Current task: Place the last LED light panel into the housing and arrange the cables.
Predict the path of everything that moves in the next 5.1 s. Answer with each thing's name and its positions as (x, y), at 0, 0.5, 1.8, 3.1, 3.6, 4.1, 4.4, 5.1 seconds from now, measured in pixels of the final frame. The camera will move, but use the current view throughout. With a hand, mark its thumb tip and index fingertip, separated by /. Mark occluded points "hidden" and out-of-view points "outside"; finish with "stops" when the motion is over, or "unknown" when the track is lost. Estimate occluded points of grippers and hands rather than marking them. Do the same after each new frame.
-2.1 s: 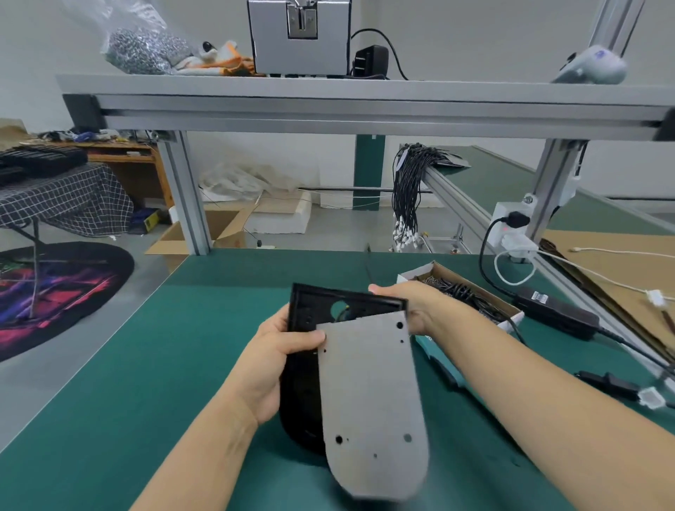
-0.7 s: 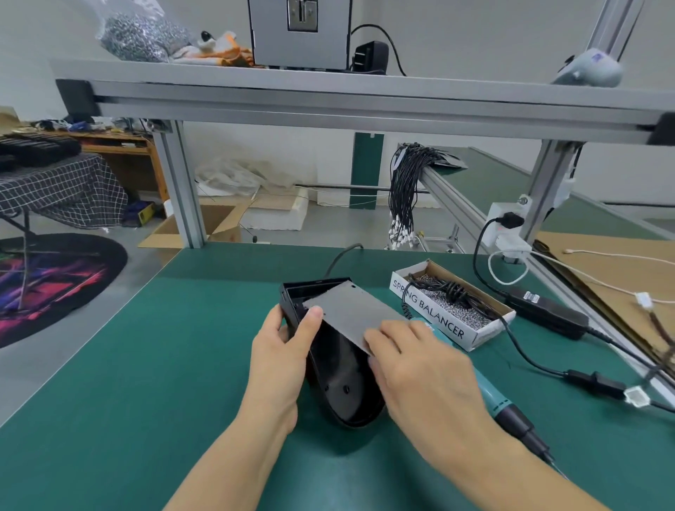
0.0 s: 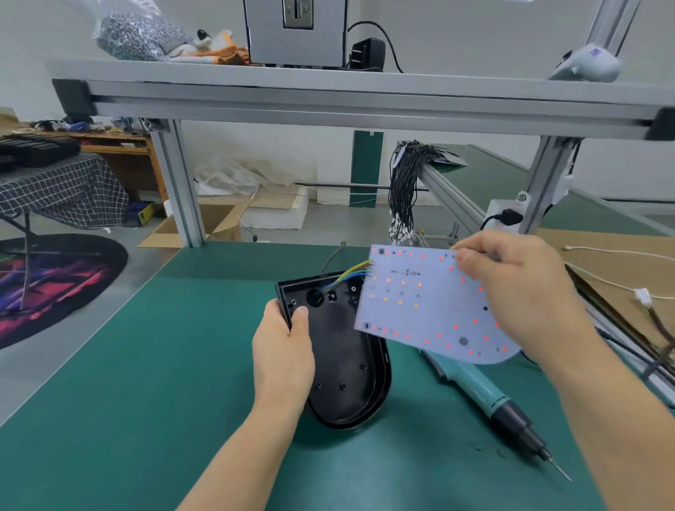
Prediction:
black plastic lamp housing: (340, 353) (338, 350) (362, 369) (353, 373) (361, 347) (355, 352) (344, 382) (347, 403)
white LED light panel: (435, 302) (356, 352) (364, 374) (354, 374) (361, 347) (356, 353) (345, 379) (349, 401)
left hand: (297, 303)/(307, 306) (314, 310)/(322, 307) (362, 348)/(345, 316) (349, 338)/(331, 315) (354, 409)/(342, 337) (361, 396)/(342, 342) (327, 328)/(324, 322) (337, 331)/(339, 323)
right hand: (455, 250)/(445, 260) (394, 346)/(380, 326) (376, 340)/(375, 331) (354, 399)/(362, 361) (364, 387)/(373, 348) (363, 383)/(371, 350) (367, 357)/(367, 356) (376, 339)/(364, 346)

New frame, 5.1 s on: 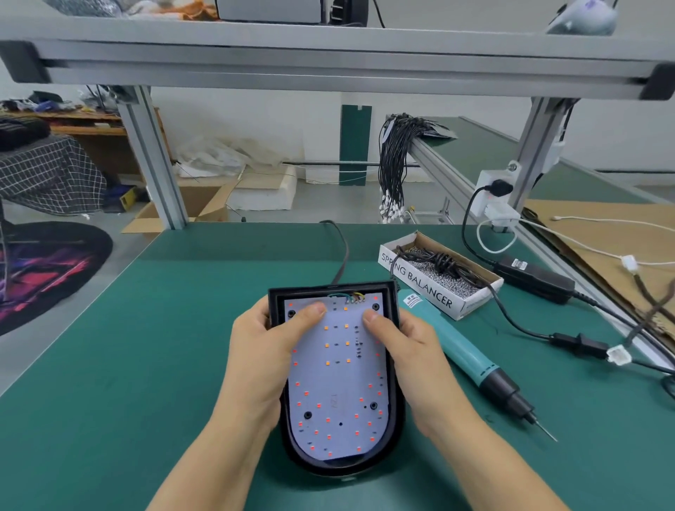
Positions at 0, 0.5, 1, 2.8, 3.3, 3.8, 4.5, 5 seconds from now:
black plastic lamp housing: (336, 378) (348, 382) (355, 389) hidden hidden (342, 374) (365, 388) (364, 382)
white LED light panel: (337, 376) (347, 378) (353, 389) hidden hidden (340, 371) (358, 390) (358, 383)
black panel cable with white connector: (345, 251) (345, 251) (345, 251) (382, 240) (389, 242) (390, 244) (369, 248) (382, 245)
left hand: (323, 307)/(325, 298) (332, 316)/(331, 304) (343, 361)/(330, 331) unknown
right hand: (365, 314)/(353, 321) (372, 315)/(359, 319) (373, 297)/(344, 345) (342, 261)/(346, 289) (351, 257)/(353, 282) (365, 251)/(362, 270) (367, 299)/(350, 315) (360, 306)/(332, 318)

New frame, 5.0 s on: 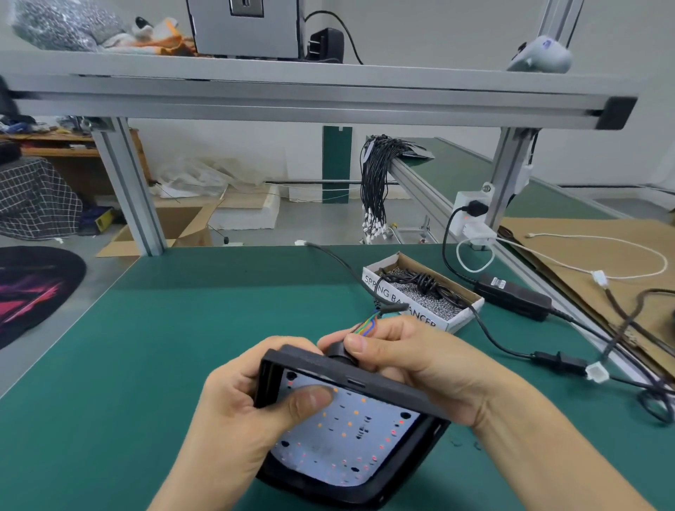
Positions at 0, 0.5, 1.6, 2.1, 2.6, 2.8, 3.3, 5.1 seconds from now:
right hand: (341, 342)/(313, 353) (334, 332)/(318, 349) (319, 327)/(303, 341) (339, 348)/(317, 344) unknown

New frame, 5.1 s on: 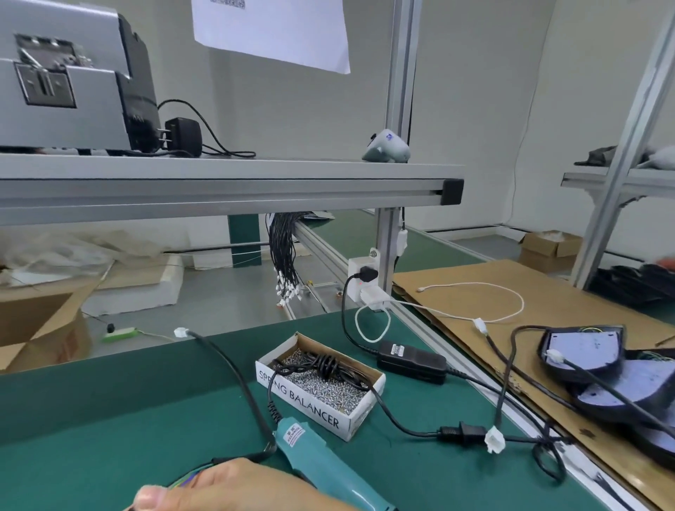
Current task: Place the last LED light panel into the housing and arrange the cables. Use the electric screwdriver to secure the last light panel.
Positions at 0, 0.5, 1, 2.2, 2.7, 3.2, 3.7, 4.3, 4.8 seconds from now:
black panel cable with white connector: hidden hidden hidden (188, 385) (195, 385) (198, 402) (224, 382) stops
teal electric screwdriver: (329, 471) (329, 471) (329, 471) (329, 471) (329, 471) (329, 471) (329, 471) (329, 471) (342, 498)

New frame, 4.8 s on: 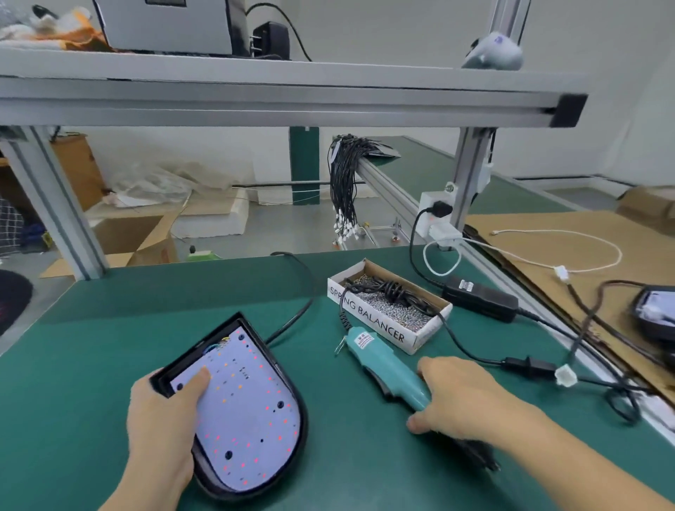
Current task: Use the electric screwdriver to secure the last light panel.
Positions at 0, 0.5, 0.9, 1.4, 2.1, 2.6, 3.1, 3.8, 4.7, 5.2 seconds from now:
teal electric screwdriver: (411, 390) (568, 270) (605, 290) (588, 269) (560, 255) (448, 293) (421, 313) (393, 331) (400, 328) (413, 341)
small silver screw: hidden hidden hidden hidden (364, 330) (309, 388) (300, 395) (275, 388) hidden hidden
left hand: (206, 374)/(201, 371) (316, 298)/(312, 279) (396, 318)/(400, 322) (412, 305)/(422, 310) (384, 369)/(366, 339) (313, 418)/(318, 391) (317, 418)/(306, 392) (282, 401)/(276, 370) (240, 415)/(242, 386) (227, 452)/(203, 457)
right hand: (404, 420)/(420, 386) (513, 309)/(525, 299) (532, 316)/(550, 321) (502, 301)/(520, 315) (533, 249)/(532, 266) (417, 261)/(451, 277) (392, 277)/(423, 292) (367, 294)/(393, 314) (372, 292)/(398, 313) (392, 306)/(421, 330)

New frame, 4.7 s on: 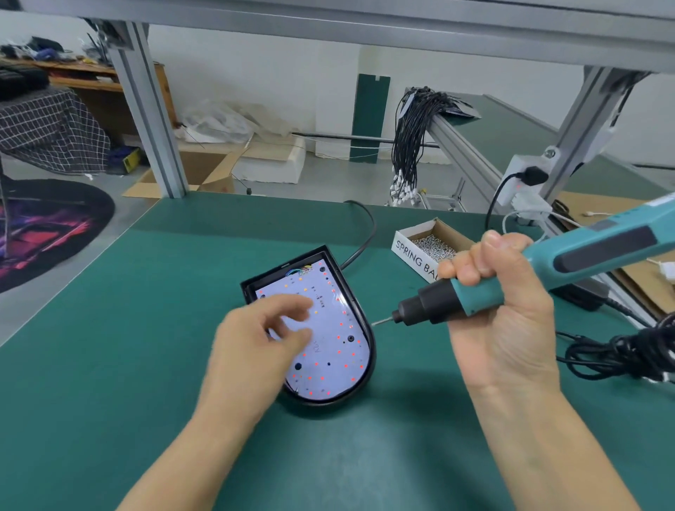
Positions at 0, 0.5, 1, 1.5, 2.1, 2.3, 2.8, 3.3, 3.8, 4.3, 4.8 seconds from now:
black plastic lamp housing: (313, 329) (313, 329) (313, 329) (313, 329) (313, 329) (313, 329) (313, 329) (313, 329) (332, 324) (336, 322) (340, 323)
white LED light panel: (316, 329) (316, 329) (316, 329) (316, 329) (316, 329) (316, 329) (316, 329) (316, 329) (331, 326) (334, 325) (337, 325)
teal electric screwdriver: (543, 269) (546, 287) (586, 297) (512, 284) (509, 285) (509, 282) (506, 277) (504, 276) (471, 269) (450, 252) (432, 242)
small silver screw: hidden hidden hidden (335, 334) (340, 331) (341, 325) (341, 325) (349, 333) (346, 358) (338, 358) (339, 357)
left hand: (312, 336)/(319, 311) (295, 367)/(279, 364) (316, 359)/(304, 361) (346, 344)/(339, 346) (354, 342)/(350, 348) (353, 334)/(346, 340) (344, 333)/(345, 340) (284, 321)/(230, 306) (337, 326)/(293, 287) (340, 324)/(302, 286) (346, 319)/(307, 286)
right hand: (479, 238)/(509, 264) (498, 257)/(530, 287) (535, 259)/(571, 296) (468, 251)/(498, 281) (463, 250)/(489, 273) (461, 249)/(488, 272) (452, 247)/(476, 271) (441, 252)/(468, 275) (398, 273)/(426, 288) (365, 281)/(392, 287) (378, 293)/(377, 285)

